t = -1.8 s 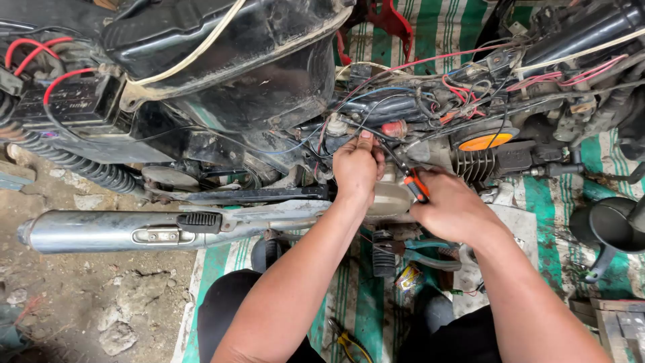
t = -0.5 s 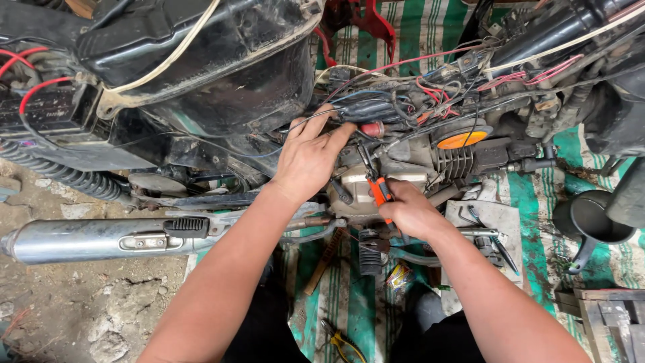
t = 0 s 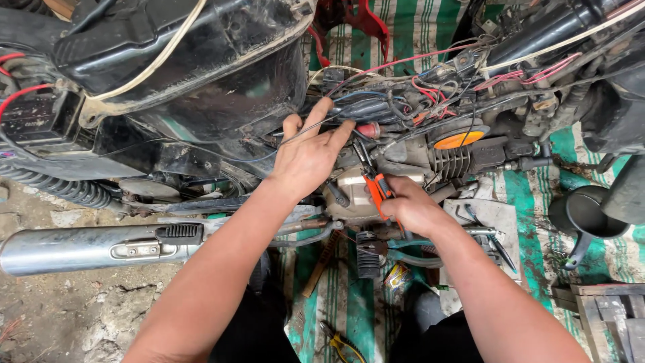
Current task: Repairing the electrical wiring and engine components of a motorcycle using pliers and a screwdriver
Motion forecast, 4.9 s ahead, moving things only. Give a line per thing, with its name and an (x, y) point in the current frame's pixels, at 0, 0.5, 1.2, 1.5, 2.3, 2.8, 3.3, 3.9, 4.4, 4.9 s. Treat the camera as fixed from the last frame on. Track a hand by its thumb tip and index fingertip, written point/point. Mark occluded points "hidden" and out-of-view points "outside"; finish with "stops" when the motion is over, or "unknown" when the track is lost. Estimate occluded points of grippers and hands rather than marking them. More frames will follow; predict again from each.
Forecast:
orange-handled wire stripper: (375, 183) (377, 180) (376, 349) (369, 315) stops
left hand: (332, 138)/(348, 125) (339, 135)/(355, 116) (329, 151)/(355, 122) (318, 151)/(349, 120) (348, 167)/(356, 128) (343, 155)/(351, 132) (323, 138)/(328, 121) (328, 154)/(336, 129) (346, 159)/(342, 156) (362, 219)/(352, 212)
right hand: (384, 213)/(374, 205) (391, 209)/(381, 200) (372, 362)/(377, 333) (321, 348)/(319, 334) (323, 294)/(316, 300) outside/(555, 326) outside (518, 317)/(511, 314) (481, 360)/(479, 338) (434, 357)/(436, 331)

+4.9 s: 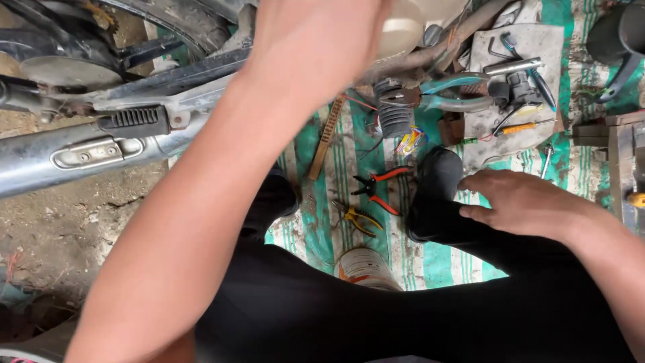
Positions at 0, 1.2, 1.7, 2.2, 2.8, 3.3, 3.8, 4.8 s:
left hand: (384, 33)/(368, 24) (305, 173)/(316, 135) (313, 121)/(330, 95) (314, 119)/(315, 71) (292, 59)/(313, 28) (321, 105)/(327, 84) (291, 125)/(297, 80) (263, 152)/(294, 114)
right hand: (461, 210)/(459, 185) (430, 235)/(429, 202) (442, 231)/(438, 201) (442, 229)/(438, 202) (403, 220)/(400, 220) (357, 193)/(349, 199) (477, 162)/(475, 139) (432, 164)/(430, 144)

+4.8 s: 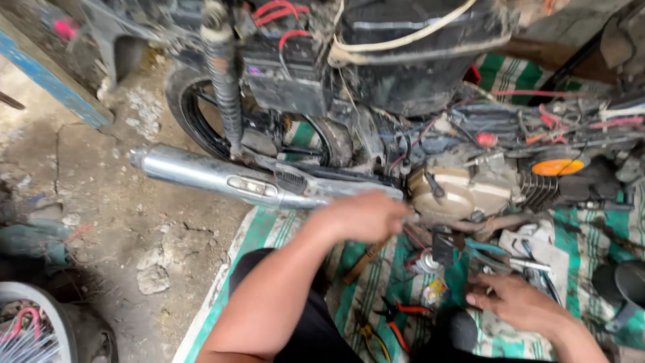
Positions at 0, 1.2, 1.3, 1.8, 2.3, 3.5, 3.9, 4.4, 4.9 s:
teal-handled pliers: (480, 250) (467, 243) (474, 235) (457, 192) (466, 193) (477, 183) (480, 183) stops
black sleeved wire: (462, 131) (462, 131) (462, 131) (462, 131) (470, 139) (483, 137) (467, 137) (472, 134) (471, 140)
left hand: (397, 225)/(412, 217) (391, 180)/(398, 169) (401, 175)/(407, 164) (445, 154)/(453, 135) (458, 153)/(462, 148) (485, 132)/(482, 134) (465, 157)/(469, 155) (458, 157)/(471, 141) (464, 153)/(468, 141)
right hand: (469, 297)/(468, 286) (473, 260)/(477, 250) (475, 258)/(478, 237) (448, 212)/(447, 213) (459, 218)/(454, 214) (469, 212)/(464, 202) (476, 212)/(474, 203) (470, 215)/(470, 206) (476, 214)/(477, 207)

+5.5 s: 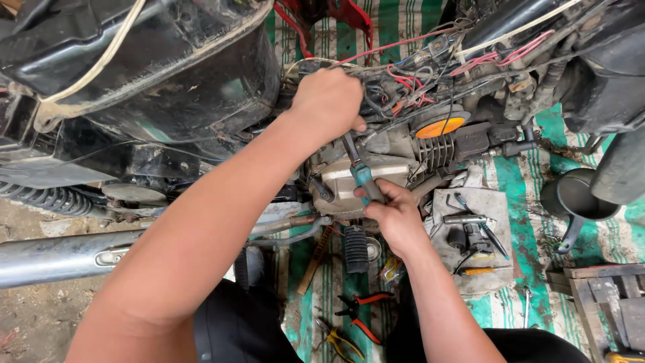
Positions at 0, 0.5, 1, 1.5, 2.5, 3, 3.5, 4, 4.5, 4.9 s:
left hand: (360, 129)/(346, 107) (371, 128)/(344, 115) (374, 123)/(342, 130) (371, 136)/(353, 109) (336, 133)/(336, 129) (315, 123)/(327, 135) (344, 114)/(333, 133) (347, 123)/(330, 125) (316, 131)/(332, 119) (335, 137)/(336, 120)
right hand: (365, 212)/(354, 190) (362, 214)/(353, 201) (365, 214)/(354, 203) (366, 211)/(356, 204) (366, 213)/(356, 201) (369, 210)/(359, 202) (366, 208)/(356, 196) (366, 209)/(357, 198) (370, 206)/(359, 193) (368, 204)/(362, 195)

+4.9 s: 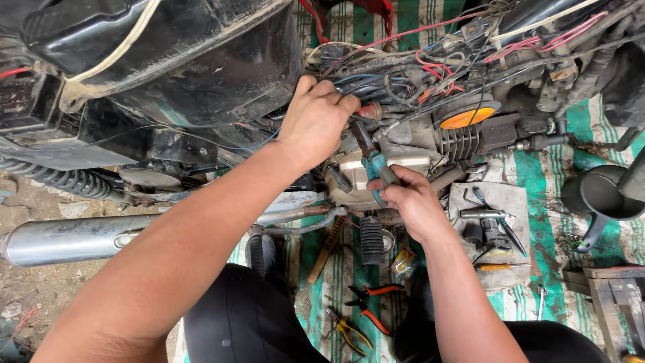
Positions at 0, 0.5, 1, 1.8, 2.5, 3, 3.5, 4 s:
teal-handled pliers: (375, 165) (370, 160) (371, 163) (380, 165) (395, 156) (381, 181) (400, 188) (395, 178)
black sleeved wire: (360, 118) (360, 117) (358, 117) (361, 118) (360, 116) (363, 116) (361, 124) (343, 115)
left hand: (350, 126)/(352, 108) (348, 124)/(359, 99) (347, 124)/(358, 96) (351, 124)/(352, 106) (341, 119)/(357, 106) (349, 104)/(359, 105) (358, 120)/(360, 122) (385, 221)/(382, 210)
right hand: (382, 195)/(376, 186) (376, 193)/(368, 182) (375, 196)/(368, 189) (384, 193)/(379, 191) (417, 173)/(414, 179) (383, 210)/(381, 207) (400, 210)/(398, 209) (402, 201)/(395, 198)

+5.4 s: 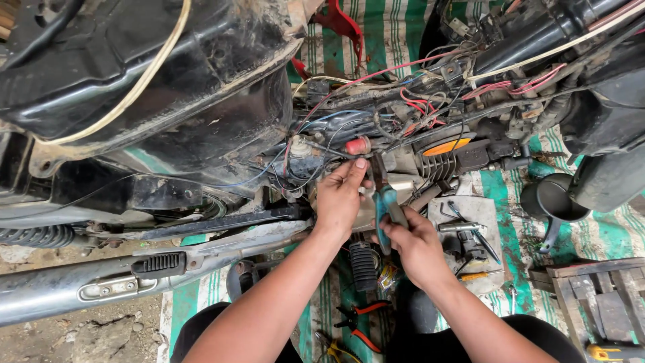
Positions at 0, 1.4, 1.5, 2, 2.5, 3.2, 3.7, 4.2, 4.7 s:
teal-handled pliers: (385, 200) (411, 187) (412, 185) (409, 205) (392, 189) (402, 211) (408, 190) (411, 185) (420, 178)
black sleeved wire: (338, 153) (350, 155) (352, 150) (355, 139) (357, 136) (360, 142) stops
left hand: (363, 161)/(366, 160) (374, 164)/(374, 157) (377, 165)/(377, 154) (382, 158)/(377, 147) (382, 155)/(378, 142) (386, 174)/(377, 146) (397, 184)/(375, 148) (396, 186)/(377, 149) (396, 181)/(382, 144)
right hand: (383, 226)/(381, 223) (412, 210)/(411, 206) (415, 212)/(419, 211) (412, 236)/(412, 232) (393, 215)/(387, 209) (400, 241)/(396, 236) (408, 213)/(404, 209) (412, 208)/(409, 205) (422, 190)/(409, 189)

